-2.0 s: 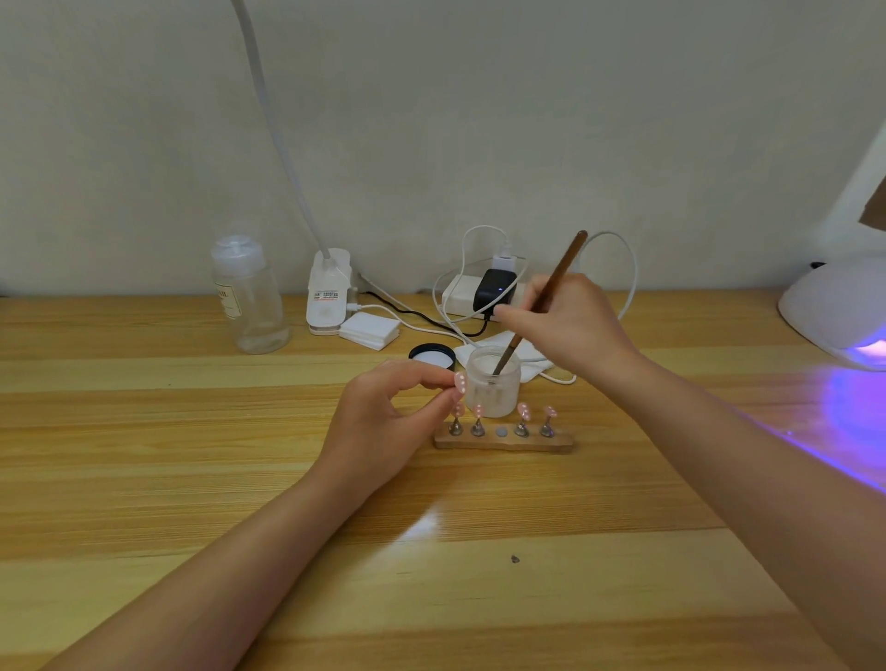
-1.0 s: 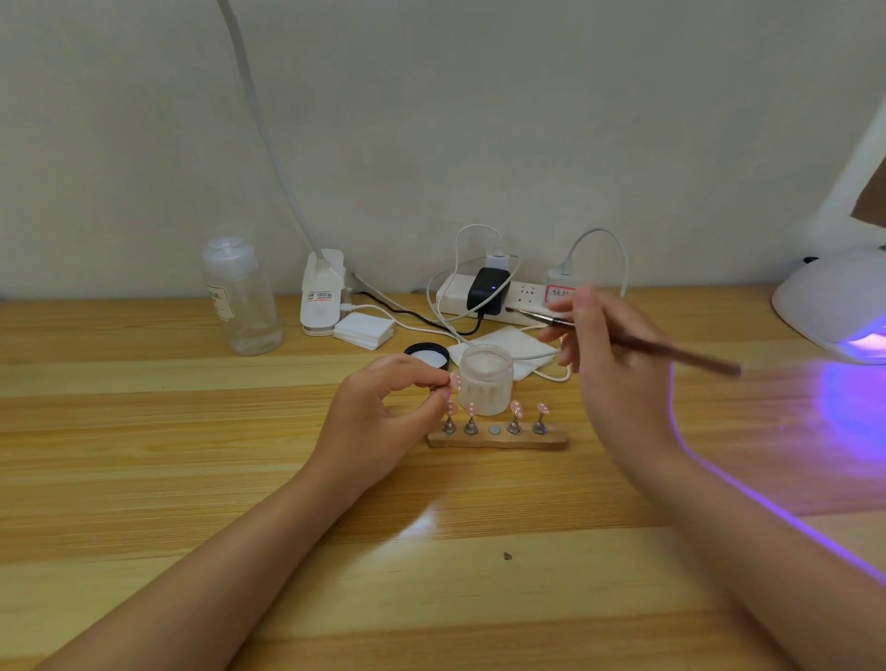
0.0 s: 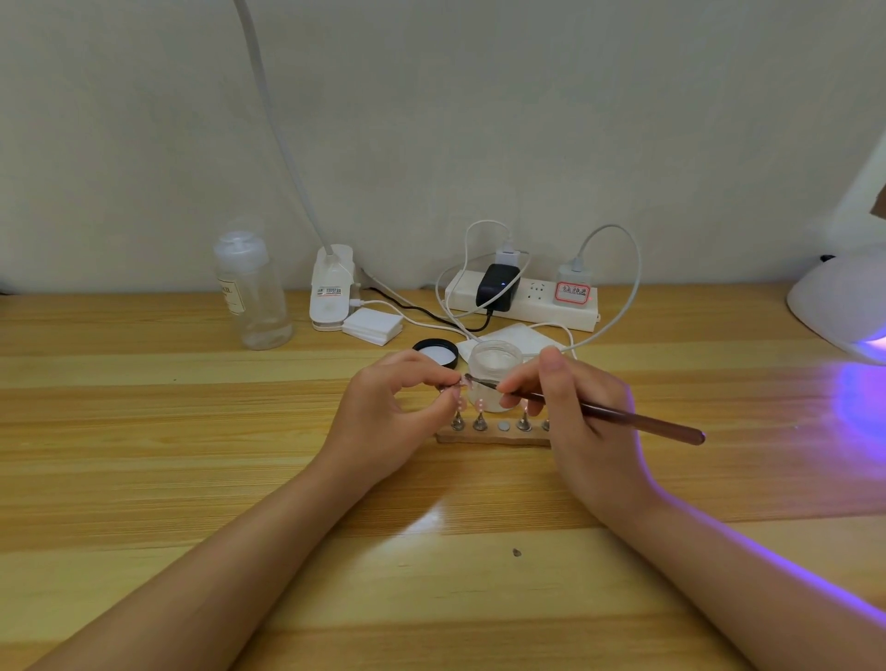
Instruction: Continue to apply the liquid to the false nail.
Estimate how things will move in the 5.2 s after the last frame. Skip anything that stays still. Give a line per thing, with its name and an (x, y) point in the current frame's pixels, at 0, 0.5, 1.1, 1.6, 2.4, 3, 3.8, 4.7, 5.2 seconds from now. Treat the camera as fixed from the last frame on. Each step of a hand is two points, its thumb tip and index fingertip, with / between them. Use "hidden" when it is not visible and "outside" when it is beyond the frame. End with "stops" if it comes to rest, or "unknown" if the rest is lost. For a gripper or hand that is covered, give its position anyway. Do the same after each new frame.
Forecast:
right hand: (546, 349)/(497, 388) (537, 351)/(489, 387) (538, 345)/(493, 380) (555, 343)/(501, 378) (564, 345)/(506, 377) (561, 352)/(503, 388) (542, 354)/(494, 388) stops

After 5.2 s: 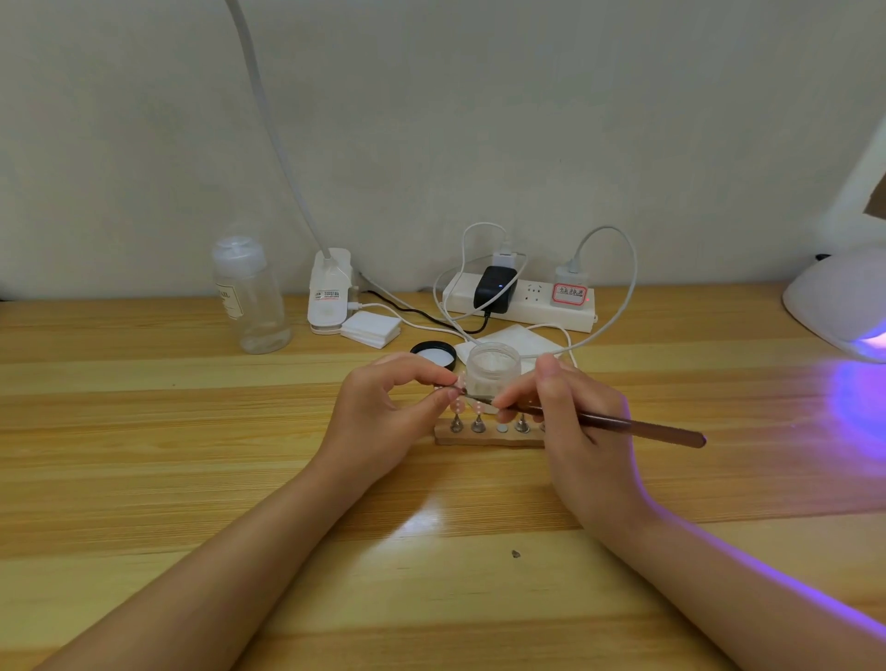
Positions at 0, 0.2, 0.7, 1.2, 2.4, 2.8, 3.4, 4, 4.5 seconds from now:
brown-handled nail brush: (583, 418) (591, 415) (584, 421) (593, 407) (568, 404) (556, 418) (574, 413) (577, 413) (620, 361)
pink false nail on metal stand: (460, 385) (459, 381) (458, 381) (460, 374) (505, 390) (501, 406) (497, 407) (497, 407) (489, 411)
left hand: (458, 391)/(466, 374) (459, 392)/(467, 375) (458, 391)/(464, 373) (457, 386)/(467, 362) (481, 420)/(480, 379) (480, 435)/(475, 387) (475, 434)/(472, 391) (477, 434)/(475, 388) (479, 437)/(484, 401)
right hand: (541, 355)/(491, 403) (556, 354)/(502, 392) (545, 358)/(497, 408) (540, 352)/(509, 373) (493, 400)/(511, 378) (493, 421)/(501, 399) (518, 413)/(518, 396) (509, 422)/(521, 398) (560, 316)/(532, 314)

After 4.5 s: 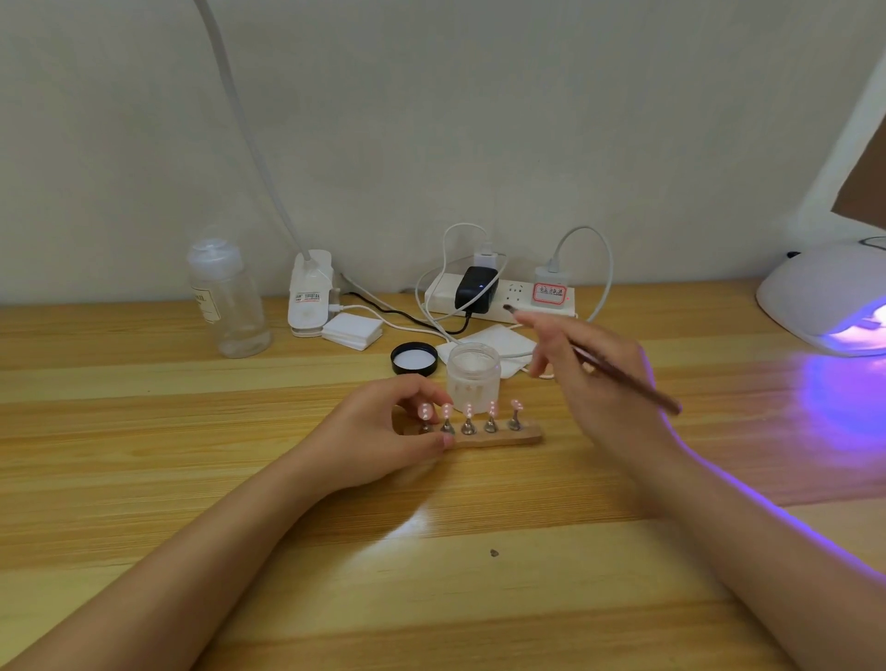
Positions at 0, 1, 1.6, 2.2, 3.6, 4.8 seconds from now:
brown-handled nail brush: (592, 360) (553, 297) (606, 293) (599, 404) (583, 412) (586, 420)
small wooden nail holder board: (469, 436) (466, 432) (452, 412) stops
pink false nail on metal stand: (468, 411) (465, 410) (459, 392) stops
pink false nail on metal stand: (516, 405) (515, 406) (505, 393) stops
left hand: (459, 437)/(462, 401) (462, 440)/(463, 400) (447, 425)/(447, 386) stops
right hand: (534, 316)/(507, 315) (508, 274)/(536, 306) (563, 254)/(581, 294) (550, 354)/(514, 393) (539, 362)/(504, 399) (541, 361)/(508, 400)

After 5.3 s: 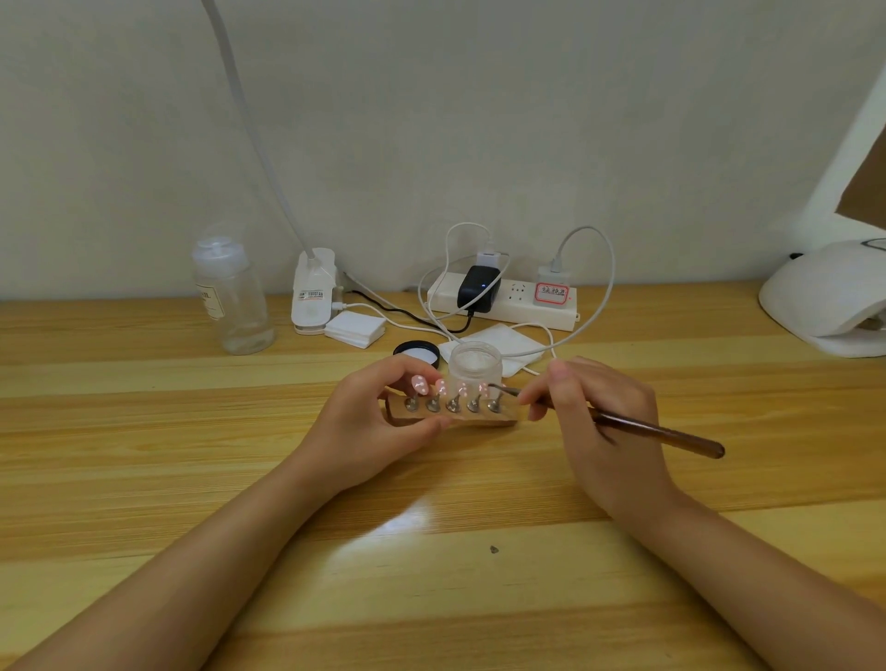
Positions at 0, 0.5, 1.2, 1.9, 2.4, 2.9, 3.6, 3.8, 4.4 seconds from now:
brown-handled nail brush: (605, 418) (606, 412) (596, 405) (587, 412) (588, 419) (585, 442) (559, 405) (554, 403) (561, 398)
right hand: (560, 357)/(520, 402) (553, 357)/(519, 406) (548, 352)/(514, 399) (540, 359)/(505, 399) (544, 363)/(508, 407) (520, 381)/(497, 430) (494, 420)/(509, 394) (491, 412)/(507, 396) (499, 390)/(519, 383)

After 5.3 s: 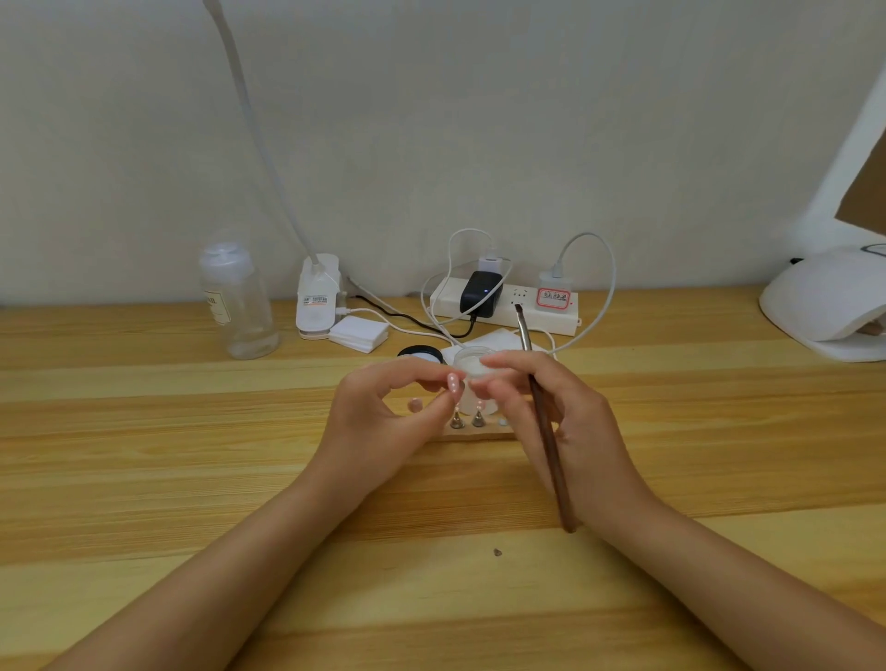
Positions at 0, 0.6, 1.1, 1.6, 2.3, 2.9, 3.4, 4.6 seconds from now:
brown-handled nail brush: (544, 418) (522, 305) (541, 303) (598, 302) (559, 383) (562, 390) (560, 388) (563, 406)
left hand: (460, 388)/(472, 373) (440, 388)/(451, 368) (442, 391)/(451, 371) (439, 386)/(450, 360) (437, 391)/(450, 371) (436, 392)/(451, 369) (437, 392)/(451, 366) (444, 391)/(449, 368)
right hand: (486, 379)/(474, 361) (463, 305)/(492, 327) (490, 288)/(517, 313) (547, 276)/(562, 304) (500, 328)/(475, 369) (494, 333)/(479, 383) (504, 334)/(479, 379) (515, 345)/(480, 388)

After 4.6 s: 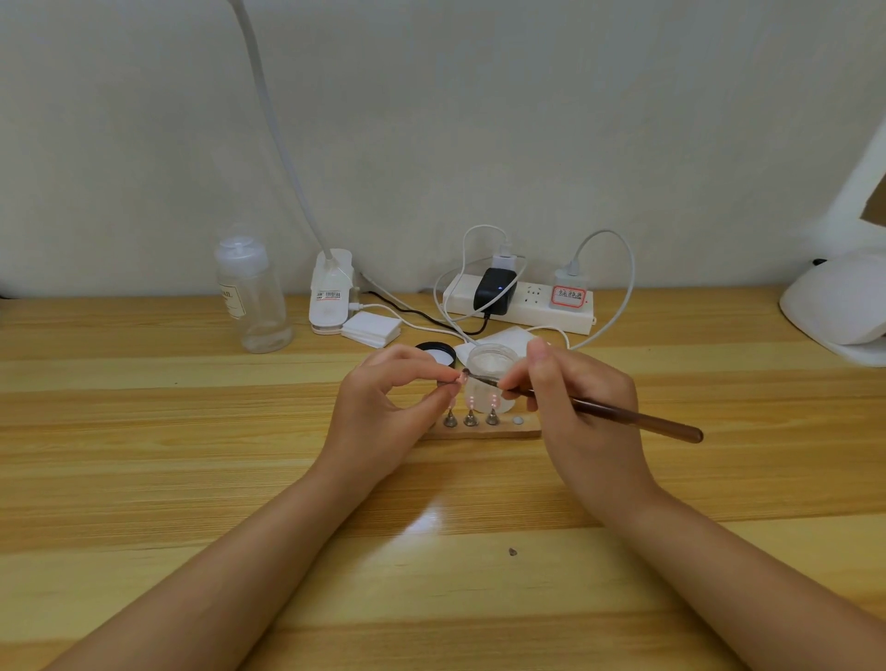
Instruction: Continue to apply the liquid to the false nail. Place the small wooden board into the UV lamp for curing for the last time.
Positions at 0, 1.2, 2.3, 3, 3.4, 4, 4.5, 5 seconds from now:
brown-handled nail brush: (583, 405) (553, 393) (585, 398) (584, 403) (562, 427) (556, 423) stops
small wooden nail holder board: (472, 427) (472, 427) (473, 426) (469, 396) (466, 386) (600, 348) (878, 312) (872, 298)
pink false nail on metal stand: (471, 401) (471, 401) (472, 403) (463, 372) (459, 364) (593, 319) (871, 294) (863, 281)
pink false nail on metal stand: (461, 376) (466, 379) (526, 400) (522, 369) (517, 357) (665, 304) outside outside
left hand: (460, 388)/(466, 365) (466, 392)/(477, 356) (454, 434)/(449, 368) (449, 413)/(434, 360) (445, 405)/(427, 349) (578, 362)/(547, 309) (870, 324)/(838, 304) (854, 312)/(834, 296)
right hand: (535, 342)/(498, 385) (464, 385)/(496, 353) (515, 405)/(531, 383) (550, 388)/(545, 392) (547, 396)/(513, 386) (655, 326)/(637, 368) outside outside

